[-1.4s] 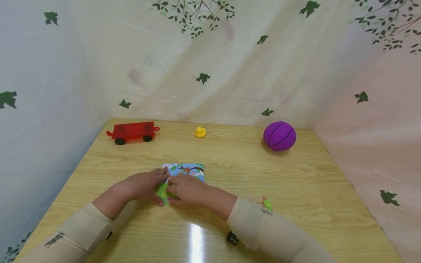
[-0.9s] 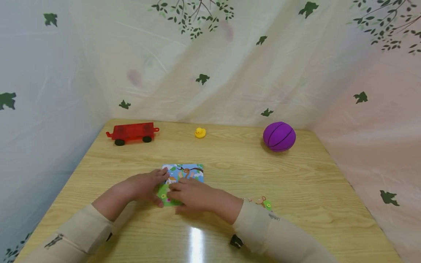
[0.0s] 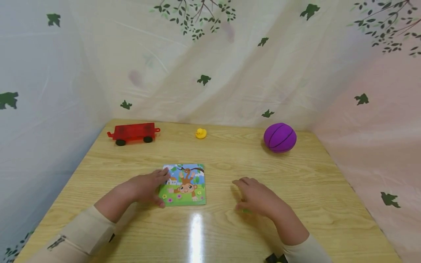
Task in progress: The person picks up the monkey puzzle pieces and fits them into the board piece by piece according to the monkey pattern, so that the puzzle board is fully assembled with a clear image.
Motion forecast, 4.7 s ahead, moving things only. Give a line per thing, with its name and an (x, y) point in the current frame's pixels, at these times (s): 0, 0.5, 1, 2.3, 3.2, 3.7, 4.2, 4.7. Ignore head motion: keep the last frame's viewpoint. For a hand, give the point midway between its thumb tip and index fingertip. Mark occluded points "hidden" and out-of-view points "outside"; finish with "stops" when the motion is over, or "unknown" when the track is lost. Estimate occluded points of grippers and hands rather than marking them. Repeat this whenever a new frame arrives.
puzzle piece with pink flowers: hidden (245, 205) (242, 203) (177, 194) stops
right hand: (235, 194) (247, 206) (243, 204) (184, 193) (181, 204) (184, 203) (221, 188) (257, 197)

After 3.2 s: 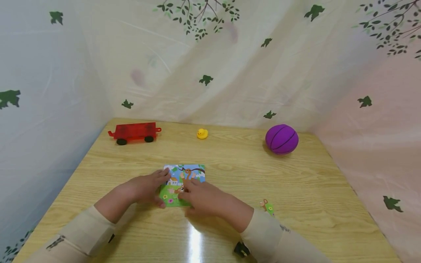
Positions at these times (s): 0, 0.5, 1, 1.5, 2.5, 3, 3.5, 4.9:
puzzle piece with monkey ear and paw: (267, 207) (267, 207) (267, 208) (267, 209) (244, 203) (210, 191) (196, 192) (197, 197)
right hand: (182, 204) (184, 204) (222, 190) (258, 199) (243, 201) (210, 189) (195, 193) (197, 208)

